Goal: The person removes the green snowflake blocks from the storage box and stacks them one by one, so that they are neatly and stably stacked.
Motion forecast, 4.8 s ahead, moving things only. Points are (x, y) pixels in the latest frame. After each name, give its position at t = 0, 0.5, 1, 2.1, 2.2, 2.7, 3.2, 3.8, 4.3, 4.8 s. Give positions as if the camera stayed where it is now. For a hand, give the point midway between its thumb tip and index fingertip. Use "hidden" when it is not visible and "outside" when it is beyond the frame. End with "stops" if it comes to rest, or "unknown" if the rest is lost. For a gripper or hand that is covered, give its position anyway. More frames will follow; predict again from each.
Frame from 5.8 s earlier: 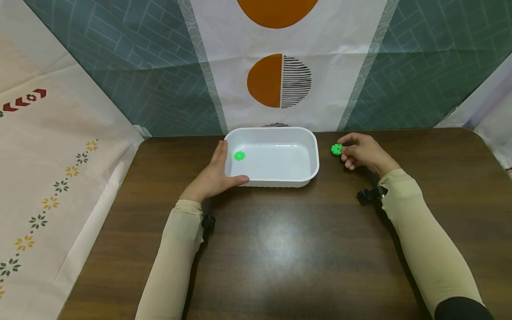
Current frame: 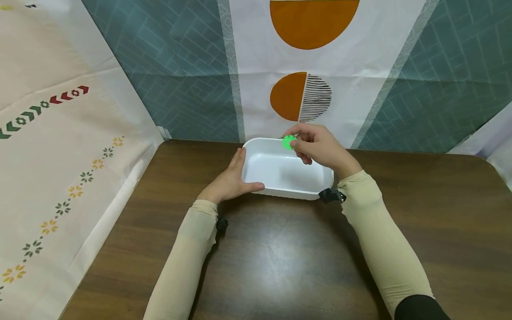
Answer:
green snowflake block: (290, 142) (330, 139) (347, 144) (352, 163) stops
right hand: (285, 141) (326, 136) (343, 142) (353, 160) (353, 160) (352, 159) (351, 159) (352, 160) (350, 159) (346, 166)

